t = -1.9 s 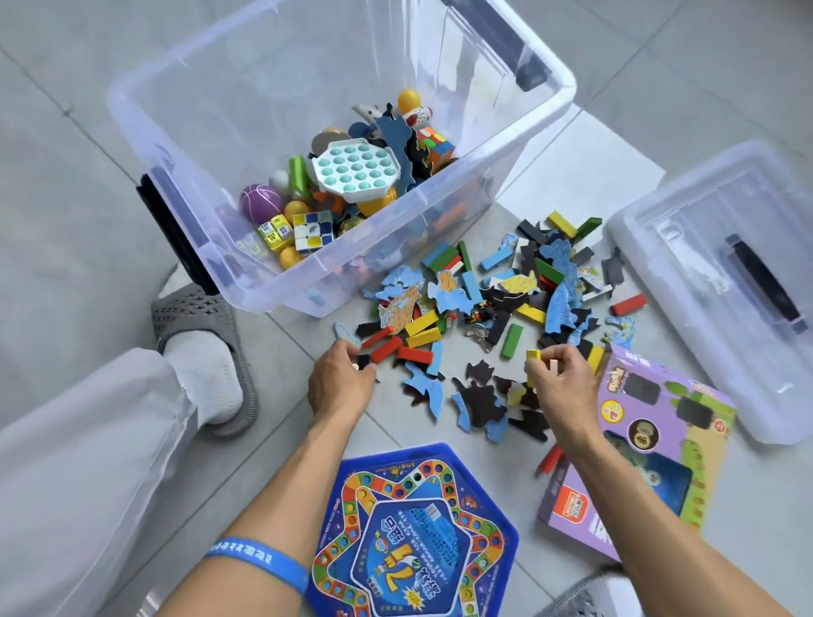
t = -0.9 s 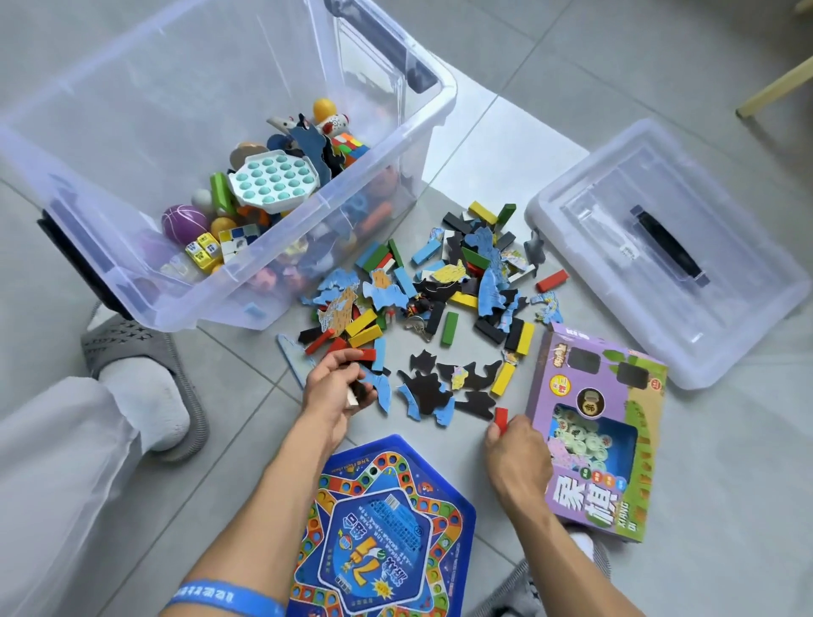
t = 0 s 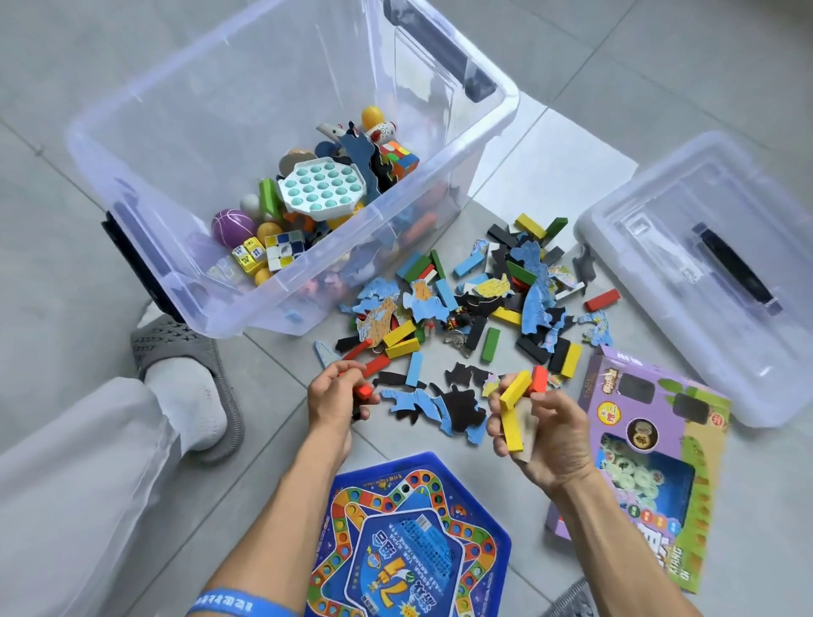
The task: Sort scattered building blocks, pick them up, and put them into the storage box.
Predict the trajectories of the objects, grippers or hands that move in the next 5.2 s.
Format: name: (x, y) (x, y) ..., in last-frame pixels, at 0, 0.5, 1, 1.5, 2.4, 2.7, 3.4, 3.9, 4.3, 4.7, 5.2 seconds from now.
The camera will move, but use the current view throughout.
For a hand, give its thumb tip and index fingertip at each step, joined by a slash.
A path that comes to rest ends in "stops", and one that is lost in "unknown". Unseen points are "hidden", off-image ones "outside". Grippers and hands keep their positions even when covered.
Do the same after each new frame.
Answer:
red block: (539, 378) (512, 335) stops
handful of yellow blocks: (512, 413) (536, 429) hidden hidden (535, 417) (493, 395) hidden hidden hidden hidden hidden
handful of red, white and black blocks: (362, 394) (374, 390) (385, 386) (403, 360) (415, 362) (420, 363) hidden hidden hidden hidden hidden
handful of blue puzzle pieces: (413, 402) (413, 402) (413, 402) (413, 402) (413, 402) (413, 402) (413, 402) (413, 402) (413, 402) (430, 408) (400, 400)
left hand: (358, 384)/(365, 371) (388, 371)/(378, 360) (390, 372)/(387, 366) (419, 359)/(409, 365) (458, 357)/(439, 351) (421, 344)/(427, 363) (203, 380)/(289, 368) (351, 467)/(396, 468) (390, 448)/(390, 430) (422, 413)/(413, 358) (416, 407)/(404, 413)
right hand: (523, 397)/(499, 391) (529, 395)/(529, 406) (552, 347)/(573, 332) (542, 375)/(560, 363) (524, 404)/(532, 388) (471, 371)/(478, 352) (513, 401)/(464, 403) (598, 542)/(553, 527) (475, 465)/(472, 448) (452, 426)/(462, 379) (454, 430)/(472, 394)

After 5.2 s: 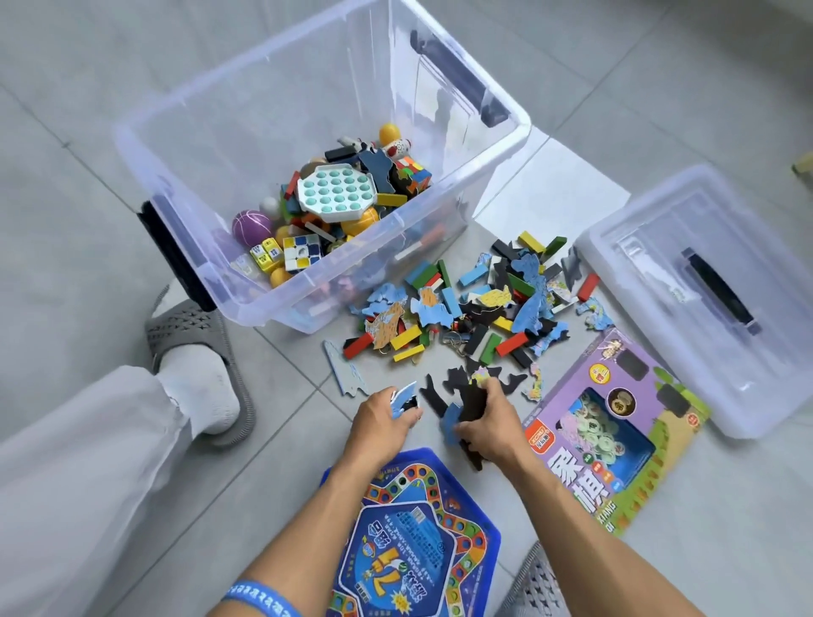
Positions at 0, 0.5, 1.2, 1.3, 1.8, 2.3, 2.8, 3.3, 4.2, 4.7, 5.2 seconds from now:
handful of blue puzzle pieces: (404, 399) (282, 210) hidden hidden hidden hidden hidden hidden hidden hidden hidden
handful of black puzzle pieces: (471, 407) (411, 186) hidden hidden hidden hidden hidden hidden hidden hidden hidden
long black puzzle edge piece: hidden (447, 464) (435, 404) (426, 409) (484, 371) (465, 369) (443, 379) (435, 207) hidden hidden hidden
pale blue puzzle edge piece: (343, 368) (340, 366) (337, 363) (337, 361) (372, 384) (399, 389) (384, 382) (317, 318) hidden hidden hidden
red block: (357, 346) (357, 346) (357, 346) (357, 346) (357, 346) (357, 346) (357, 346) (357, 346) (366, 351) (371, 353) (384, 355)
left hand: (420, 407)/(408, 412) (316, 165)/(330, 195) (357, 371)/(327, 371) (361, 368)/(329, 368) (357, 402)/(358, 394) (403, 397)/(390, 384) (392, 402)/(404, 402) (312, 253)/(334, 257) (307, 330)/(341, 336) (382, 360)/(369, 357) (394, 352)/(389, 358)
right hand: (454, 430)/(473, 397) (369, 209)/(420, 183) (442, 429)/(452, 424) (444, 433)/(449, 430) (478, 386)/(502, 363) (463, 380)/(482, 374) (445, 393)/(460, 384) (373, 209)/(375, 220) (621, 279)/(580, 243) (522, 374)/(501, 342) (515, 355)/(510, 359)

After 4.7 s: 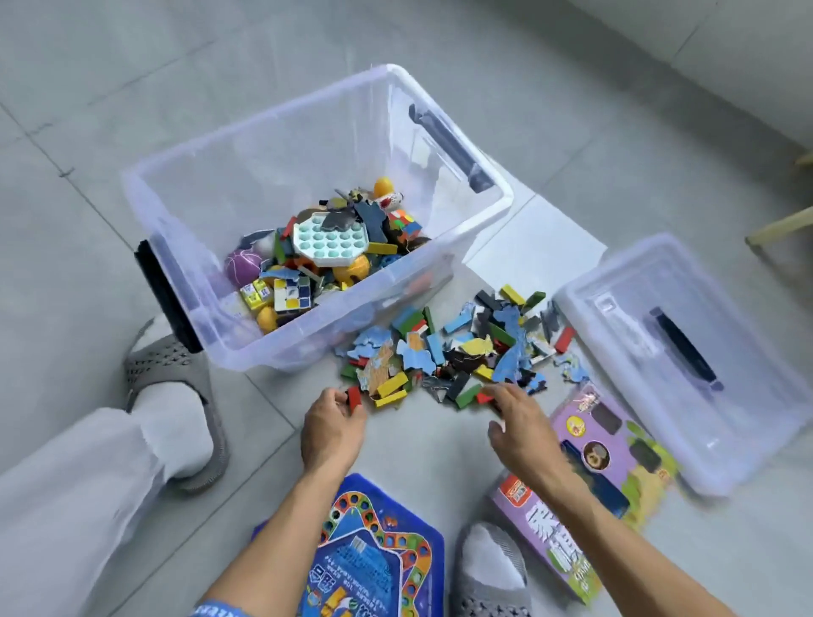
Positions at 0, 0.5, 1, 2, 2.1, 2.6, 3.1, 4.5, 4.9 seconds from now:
red block: (353, 398) (366, 401) (381, 403) hidden hidden hidden hidden (409, 401) (400, 416)
pair of yellow blocks: (391, 389) (391, 389) (396, 397) (382, 382) (378, 376) (390, 361) (403, 347) (404, 410) (394, 430)
handful of green and blue blocks: hidden (470, 396) (461, 386) hidden hidden hidden (474, 361) hidden (475, 423)
left hand: (364, 405)/(351, 402) (376, 398)/(372, 403) (401, 404)/(406, 393) (396, 384)/(394, 385) (391, 376)/(392, 376) (413, 333)/(412, 312) (417, 347)/(413, 334) (422, 376)/(433, 369) (416, 383)/(415, 377)
right hand: (501, 426)/(482, 392) (495, 405)/(490, 409) (468, 394)/(469, 395) (440, 334)/(453, 349) (434, 323)/(450, 345) (439, 345)/(439, 338) (463, 343)/(462, 335) (471, 439)/(459, 422) (452, 402)/(454, 389)

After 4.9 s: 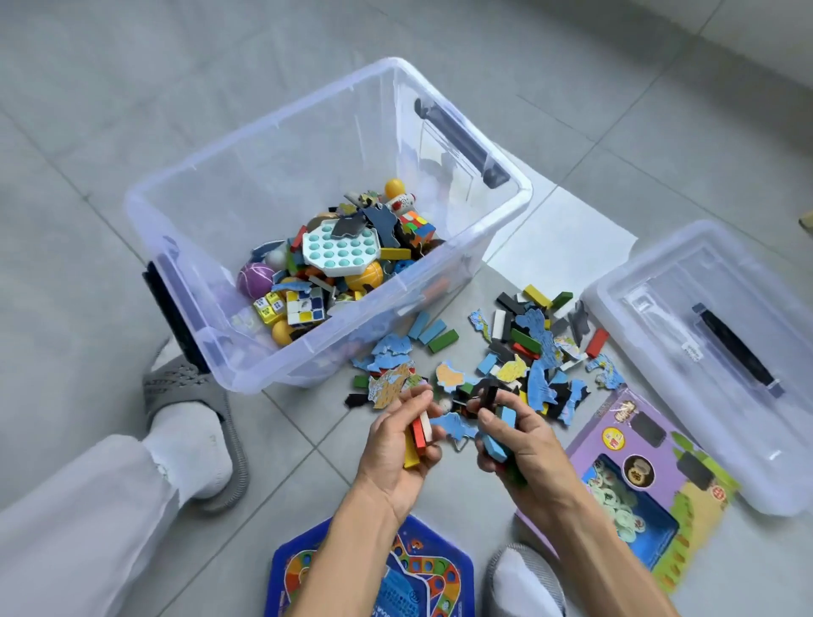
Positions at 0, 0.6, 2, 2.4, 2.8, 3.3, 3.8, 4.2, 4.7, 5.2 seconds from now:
pair of yellow blocks: (410, 450) hidden (335, 250) stops
handful of blue and green blocks: (432, 333) (432, 333) hidden (437, 374) (448, 381) (414, 376) (421, 392) (427, 405) (434, 422) (329, 252)
handful of red and white blocks: hidden hidden hidden hidden (519, 347) (537, 384) (559, 432) (539, 406) (518, 379) (398, 222)
left hand: (434, 396)/(432, 390) (204, 269)/(282, 269) (452, 377)/(461, 356) (448, 358)/(445, 343) (461, 340)/(462, 351) (432, 365)/(426, 367) (434, 396)/(423, 377) (444, 415)/(433, 390) (442, 402)/(449, 395) (312, 203)/(344, 211)
right hand: (474, 416)/(475, 402) (438, 244)/(406, 253) (516, 384)/(504, 375) (530, 346)/(515, 326) (521, 335)/(519, 320) (487, 319)/(499, 320) (538, 393)/(546, 403) (512, 391)/(520, 363) (505, 379)/(508, 372) (384, 139)/(372, 184)

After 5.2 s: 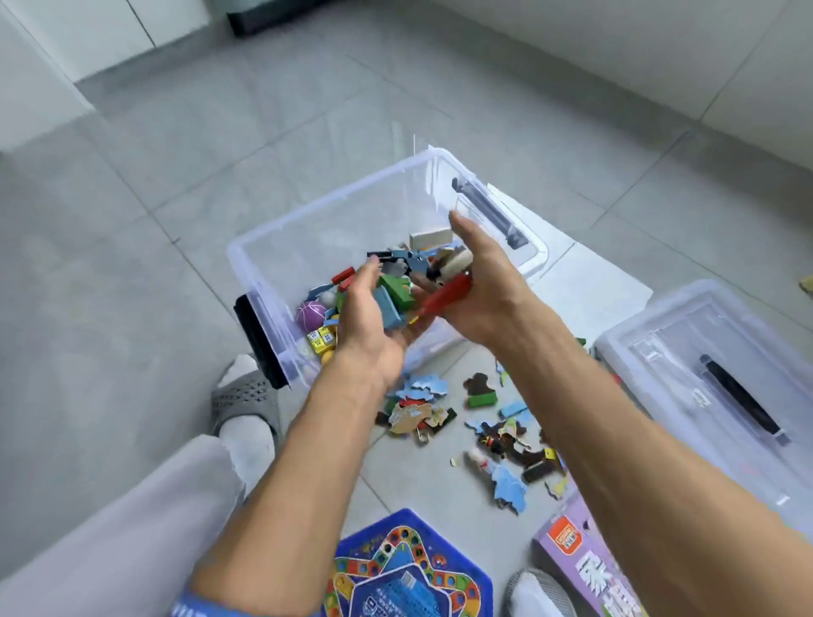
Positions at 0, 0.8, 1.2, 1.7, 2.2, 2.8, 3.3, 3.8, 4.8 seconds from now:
handful of mixed puzzle pieces: (410, 416) (430, 436) (440, 447) (436, 452) (402, 447) (449, 448) (440, 421) (447, 419) (466, 414)
left hand: (384, 263)/(406, 270) (436, 435)/(428, 402) (447, 443)/(451, 438) (441, 433)/(450, 425) (409, 428)/(407, 420) (465, 422)/(477, 423) (457, 430)/(452, 420) (482, 423)/(462, 406) (473, 411)/(470, 398)
right hand: (440, 225)/(431, 253) (490, 495)/(501, 465) (512, 455)/(510, 465) (461, 446)/(452, 432) (438, 418)/(441, 393) (454, 440)/(450, 428) (485, 472)/(497, 435) (486, 456)/(498, 433) (478, 380)/(473, 386)

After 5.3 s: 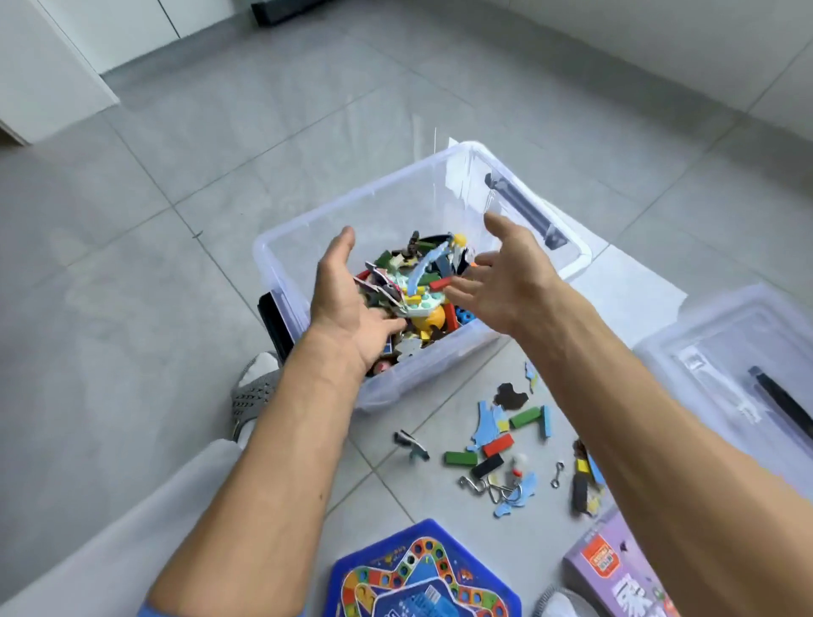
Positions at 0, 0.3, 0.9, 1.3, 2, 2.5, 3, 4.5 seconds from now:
black and blue puzzle pieces: (410, 444) (416, 442) (422, 441) (419, 457) (420, 471) (437, 388) hidden hidden
handful of green, red and black blocks: (480, 458) (480, 458) (471, 447) (470, 448) (447, 451) (506, 353) hidden hidden
left hand: (367, 243)/(386, 266) (444, 421)/(454, 421) (435, 458)/(429, 441) (436, 457)/(416, 450) (430, 470)/(423, 467) (435, 357)/(426, 346) (488, 372)/(493, 362) (535, 427)/(539, 429)
right hand: (477, 231)/(461, 255) (505, 427)/(498, 426) (480, 461)/(485, 441) (488, 471)/(491, 458) (472, 464)/(460, 457) (508, 342)/(488, 349) (548, 367)/(537, 368) (533, 433)/(541, 416)

